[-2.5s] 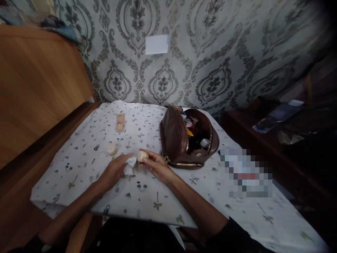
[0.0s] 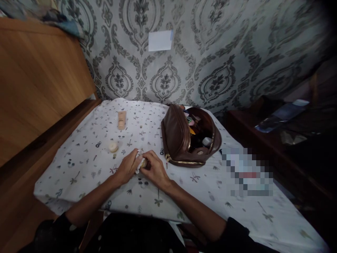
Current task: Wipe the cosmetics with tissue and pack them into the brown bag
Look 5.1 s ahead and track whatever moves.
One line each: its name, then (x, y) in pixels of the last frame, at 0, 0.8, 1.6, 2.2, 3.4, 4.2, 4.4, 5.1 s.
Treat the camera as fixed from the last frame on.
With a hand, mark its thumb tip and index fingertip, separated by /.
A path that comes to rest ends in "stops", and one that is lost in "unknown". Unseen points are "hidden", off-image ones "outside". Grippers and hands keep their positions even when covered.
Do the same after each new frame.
white tissue: (138, 162) (139, 161) (140, 160) (140, 173) (139, 167) (113, 149) (108, 145) (118, 147)
small jar with cream-yellow lid: (143, 162) (145, 164) (145, 161) (144, 164) (198, 139) stops
small jar with cream-yellow lid: (113, 146) (113, 146) (113, 146) (113, 146) (113, 146) (113, 146) (113, 146) (131, 149)
left hand: (141, 155)/(142, 158) (143, 159)/(141, 159) (145, 161)/(145, 158) (142, 164)/(142, 164) (142, 168)/(142, 163) unknown
right hand: (142, 166)/(139, 160) (143, 166)/(140, 160) (143, 164)/(145, 160) (138, 171)/(138, 158) (200, 140)/(198, 137) (160, 181)/(163, 188) (150, 178)/(149, 181) (127, 166)/(128, 169)

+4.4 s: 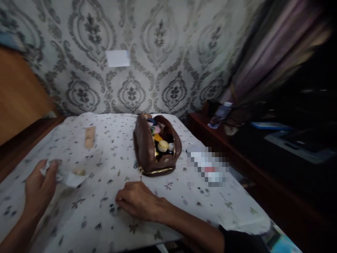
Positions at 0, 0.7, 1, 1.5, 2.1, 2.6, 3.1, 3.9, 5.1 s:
white tissue: (63, 175) (82, 172) (103, 173) (100, 179) (102, 179) (100, 179) (97, 173) (108, 176) (98, 177)
small jar with cream-yellow lid: (78, 172) (97, 171) (107, 171) (105, 176) (107, 176) (106, 175) (105, 176) (112, 173) (107, 176)
left hand: (56, 161)/(56, 171) (83, 174)/(85, 165) (106, 172)/(109, 167) (103, 177)/(107, 171) (105, 176)/(109, 169) (103, 172)/(101, 180) (98, 167)/(99, 170) (108, 177)/(115, 163) (102, 168)/(100, 176)
right hand: (119, 202)/(120, 205) (90, 195)/(93, 198) (110, 169)/(106, 171) (106, 180)/(106, 174) (107, 178)/(109, 175) (103, 179)/(107, 175) (101, 182)/(107, 173) (108, 171)/(113, 171) (103, 186)/(107, 172)

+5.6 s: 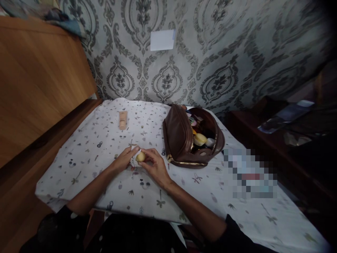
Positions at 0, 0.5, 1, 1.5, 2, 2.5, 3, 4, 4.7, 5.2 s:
white tissue: (134, 157) (133, 156) (135, 157) (135, 159) (133, 156) (133, 159) (134, 150) (141, 157) (135, 153) (141, 159)
left hand: (140, 146)/(141, 154) (141, 146)/(136, 153) (141, 146)/(140, 151) (141, 146)/(141, 152) (139, 145)/(139, 148) (145, 155)/(140, 153) (135, 142)/(137, 142) (141, 156)/(141, 158) (134, 143)/(141, 145) (141, 156)/(149, 150)
right hand: (139, 162)/(138, 150) (138, 162)/(140, 154) (139, 161)/(142, 149) (141, 160)/(141, 149) (137, 162)/(139, 154) (136, 164)/(138, 153) (142, 159)/(145, 154) (143, 160)/(145, 157) (140, 160)/(140, 149) (141, 158)/(147, 154)

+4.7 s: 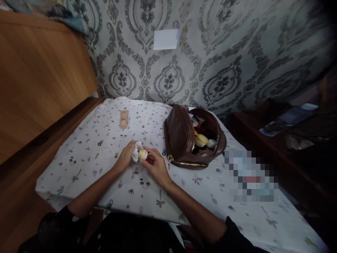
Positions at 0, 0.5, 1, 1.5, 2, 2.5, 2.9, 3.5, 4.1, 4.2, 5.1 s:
white tissue: (136, 152) (142, 158) (137, 163) (133, 162) (132, 160) (139, 158) (138, 163) (159, 168) (187, 166) (185, 166) hidden
small jar with cream-yellow lid: (143, 154) (147, 153) (141, 159) (139, 158) (138, 157) (142, 153) (144, 157) (238, 140) (217, 126) (213, 127) (200, 135)
left hand: (135, 143)/(142, 144) (142, 155)/(150, 149) (141, 149)/(141, 159) (140, 148)/(136, 156) (138, 144)/(134, 154) (144, 153)/(145, 158) (147, 159)/(148, 157) (166, 164)/(171, 156) (181, 162)/(190, 147) (178, 160)/(188, 149) (172, 161)/(195, 152)
right hand: (140, 160)/(141, 148) (141, 157)/(148, 153) (141, 163)/(140, 157) (138, 163)/(138, 154) (137, 162)/(139, 153) (142, 159)/(144, 153) (144, 164)/(141, 151) (230, 148)/(238, 132) (215, 132)/(216, 122) (211, 132)/(212, 123) (202, 138)/(201, 135)

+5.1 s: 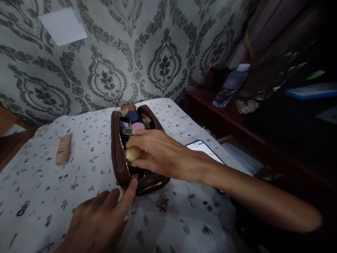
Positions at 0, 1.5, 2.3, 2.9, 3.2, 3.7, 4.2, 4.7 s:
white tissue: hidden (131, 209) hidden hidden hidden (76, 185) (86, 188) (91, 187)
small jar with cream-yellow lid: (133, 154) (130, 161) hidden hidden hidden hidden hidden hidden
left hand: (109, 208)/(136, 179) (115, 208)/(136, 175) (121, 247)/(127, 211) (125, 230)/(130, 208) unknown
right hand: (134, 159)/(133, 155) (142, 150)/(136, 155) (135, 157)/(140, 157) (138, 158)/(140, 155) (135, 156)/(136, 155) (139, 154)/(133, 155) unknown

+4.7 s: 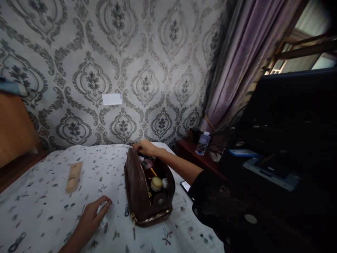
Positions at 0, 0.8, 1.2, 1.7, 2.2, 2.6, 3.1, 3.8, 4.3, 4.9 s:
white tissue: (103, 213) (103, 212) (102, 212) (102, 213) (102, 211) (104, 214) (74, 183) (94, 224) (57, 246) (95, 250)
beige cosmetic tube: (74, 177) (74, 177) (74, 177) (74, 177) (74, 177) (74, 177) (73, 169) (89, 202) (93, 221) (72, 225)
left hand: (110, 201)/(111, 206) (111, 202)/(111, 207) (111, 202)/(111, 207) (111, 202)/(112, 208) (112, 202)/(112, 208) (112, 202)/(111, 208) (78, 175)/(78, 176) (85, 226)/(84, 209) (64, 222)/(67, 212) (100, 245)/(103, 231)
right hand: (141, 151)/(136, 154) (138, 149)/(134, 151) (139, 151)/(135, 154) (138, 152)/(137, 156) (140, 156)/(140, 160) (143, 151)/(142, 154) (139, 162)/(134, 161) (91, 236)/(87, 223) outside/(91, 224) (97, 252)/(100, 209)

